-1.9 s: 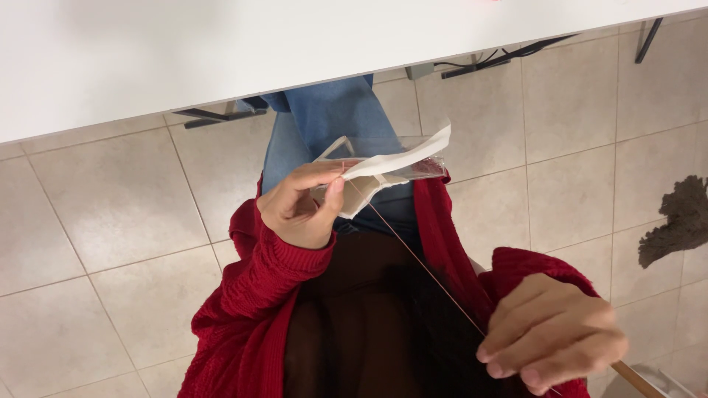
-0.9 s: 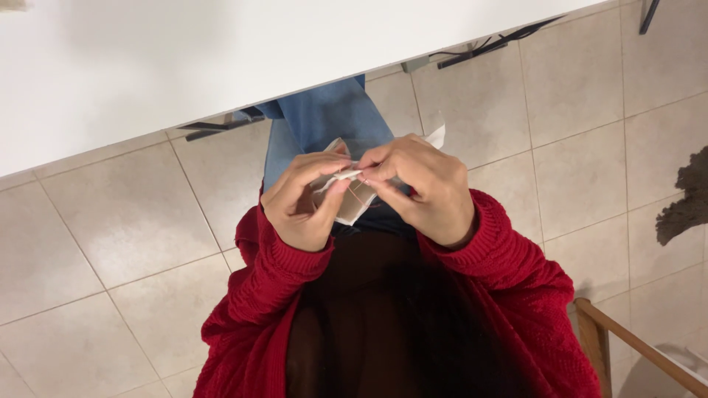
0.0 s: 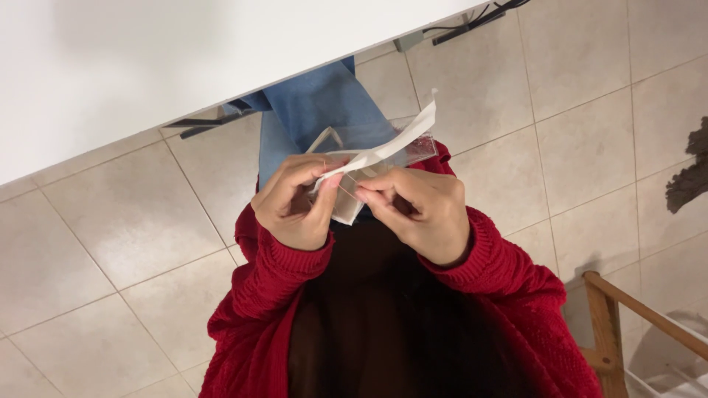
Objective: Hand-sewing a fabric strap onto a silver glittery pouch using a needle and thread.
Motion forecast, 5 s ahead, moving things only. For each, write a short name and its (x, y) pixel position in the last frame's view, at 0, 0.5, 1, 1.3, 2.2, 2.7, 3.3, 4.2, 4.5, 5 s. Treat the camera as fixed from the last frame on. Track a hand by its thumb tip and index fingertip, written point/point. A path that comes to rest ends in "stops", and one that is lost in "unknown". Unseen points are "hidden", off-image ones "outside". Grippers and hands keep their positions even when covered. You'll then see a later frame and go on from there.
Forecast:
silver and clear pouch with white fabric strap: (363, 166) (363, 167) (363, 164) (366, 167) (388, 183) (386, 182) (364, 181) (346, 154) stops
sewing needle with thread: (350, 192) (351, 192) (353, 182) (358, 187) (456, 36) (419, 119) (398, 139) (366, 171) (371, 161) (370, 169)
left hand: (342, 168)/(333, 173) (345, 169)/(336, 174) (346, 172)/(346, 175) (341, 172)/(342, 175) (353, 181)/(354, 182) (350, 178)/(351, 181) (354, 174)/(351, 173) (368, 194)/(362, 186) (359, 186)/(362, 183) (371, 191)/(368, 182)
right hand: (361, 190)/(359, 186) (363, 188)/(361, 184) (361, 181)/(356, 185) (365, 195)/(365, 198) (458, 34)/(455, 38) (430, 114)/(426, 118) (373, 166)/(380, 171) (380, 164)/(367, 150) (380, 147)/(372, 150) (374, 151)/(370, 150)

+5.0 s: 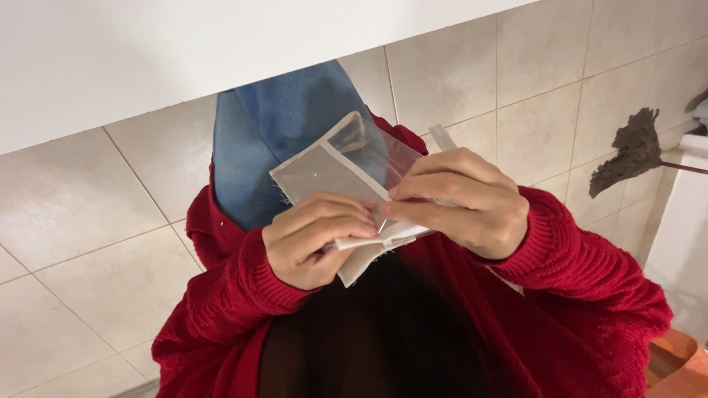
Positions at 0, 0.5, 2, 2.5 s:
silver and clear pouch with white fabric strap: (352, 186) (350, 204) (372, 211) (382, 191)
sewing needle with thread: (383, 224) (381, 221) hidden (485, 361)
left hand: (377, 241)/(374, 231) (376, 224)/(376, 228) (378, 220)/(377, 217) (342, 190)/(338, 189)
right hand: (388, 200)/(384, 201) (384, 208)/(383, 210) (388, 243)/(384, 247) outside

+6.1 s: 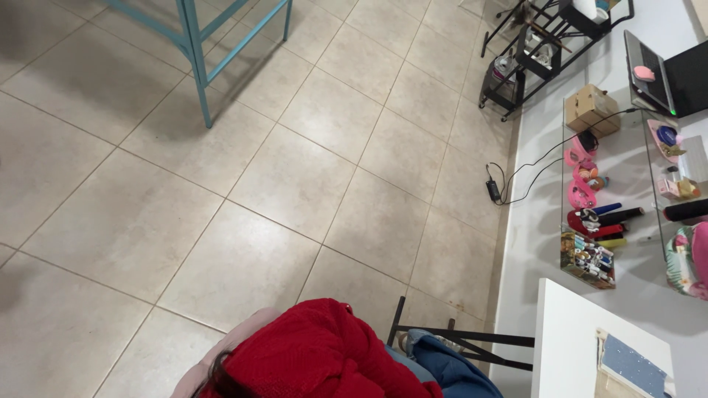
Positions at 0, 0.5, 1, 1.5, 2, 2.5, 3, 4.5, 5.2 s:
silver and clear pouch with white fabric strap: hidden hidden outside (452, 365) (457, 387) outside outside outside outside
sewing needle with thread: hidden hidden hidden (470, 387) (442, 383) (427, 388) (440, 386) outside hidden

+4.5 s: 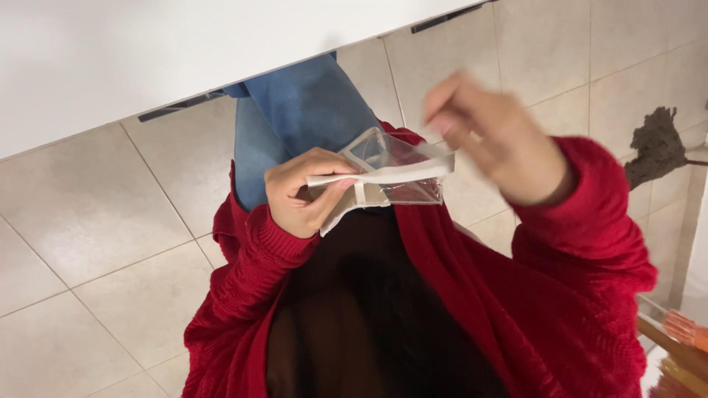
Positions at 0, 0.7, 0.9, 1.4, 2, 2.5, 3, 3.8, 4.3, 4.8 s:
silver and clear pouch with white fabric strap: (378, 177) (364, 170) (359, 167) (349, 167) (344, 175) (343, 175) (347, 173) (357, 186) (362, 198) (357, 158)
sewing needle with thread: (429, 124) hidden hidden hidden (366, 210) (366, 213) (367, 207) (361, 201) (356, 210) (373, 206)
left hand: (356, 174)/(353, 168) (350, 185)/(338, 171) (351, 158)/(357, 182) (346, 210)/(349, 215) (350, 225)/(355, 226) (347, 220)/(353, 222) (361, 212)/(353, 214) (353, 196)/(353, 201) (351, 192)/(350, 190) (332, 165)/(326, 169)
right hand: (442, 116)/(430, 123) (381, 164)/(396, 172) (374, 173)/(391, 182) (394, 194)/(384, 200) (370, 209)/(372, 202) (364, 197)/(372, 201) (368, 182)/(374, 196) (365, 202)/(361, 196) (357, 178)/(355, 171) (389, 237)/(390, 233)

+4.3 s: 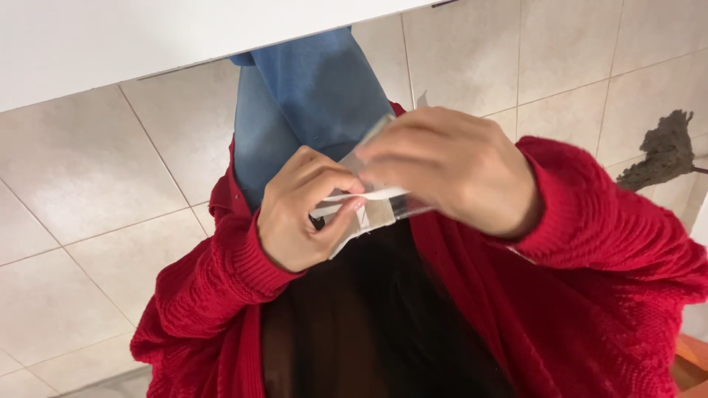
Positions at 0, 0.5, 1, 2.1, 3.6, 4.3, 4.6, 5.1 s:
silver and clear pouch with white fabric strap: (371, 202) (368, 158) (359, 162) (352, 168) (371, 142) (387, 192) (385, 196) (383, 176)
sewing needle with thread: (363, 216) (383, 217) hidden hidden hidden (376, 187) (376, 174) (463, 66)
left hand: (359, 195)/(358, 193) (340, 165)/(333, 169) (328, 157)/(338, 141) (331, 147)/(332, 156) (345, 144)/(343, 155) (363, 189)/(363, 193) (360, 186)/(364, 187) (354, 170)/(356, 178)
right hand: (367, 180)/(365, 173) (398, 253)/(399, 250) (409, 135)/(408, 144) (380, 142)/(363, 145) (380, 139)/(386, 171) (385, 194)/(368, 187) (374, 170)/(375, 174) (468, 48)/(465, 61)

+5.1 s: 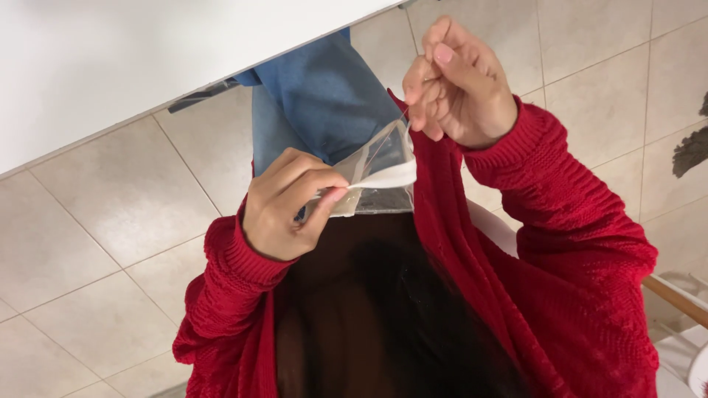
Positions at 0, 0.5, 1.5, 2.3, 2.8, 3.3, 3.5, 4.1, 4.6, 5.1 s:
silver and clear pouch with white fabric strap: (365, 182) (367, 188) (372, 192) (344, 185) (340, 175) (349, 181) (354, 188) (338, 181) (345, 168) (346, 166)
sewing needle with thread: (434, 69) (430, 71) hidden (374, 202) (366, 201) (363, 204) (360, 204) (359, 214) (359, 225) (355, 170)
left hand: (338, 180)/(340, 187) (349, 188)/(350, 184) (364, 178)/(362, 184) (360, 210)/(364, 214) (348, 193)/(356, 207) (345, 195)/(356, 200) (346, 192)/(352, 201) (334, 178)/(332, 185) (320, 163)/(319, 171) (323, 163)/(332, 157)
right hand: (435, 51)/(434, 64) (429, 53)/(434, 75) (377, 164)/(399, 182) (377, 179)/(373, 185) (361, 174)/(371, 181) (364, 178)/(359, 188) (368, 169)/(361, 179) (339, 172)/(340, 180) (381, 265)/(392, 263) (365, 163)/(366, 162)

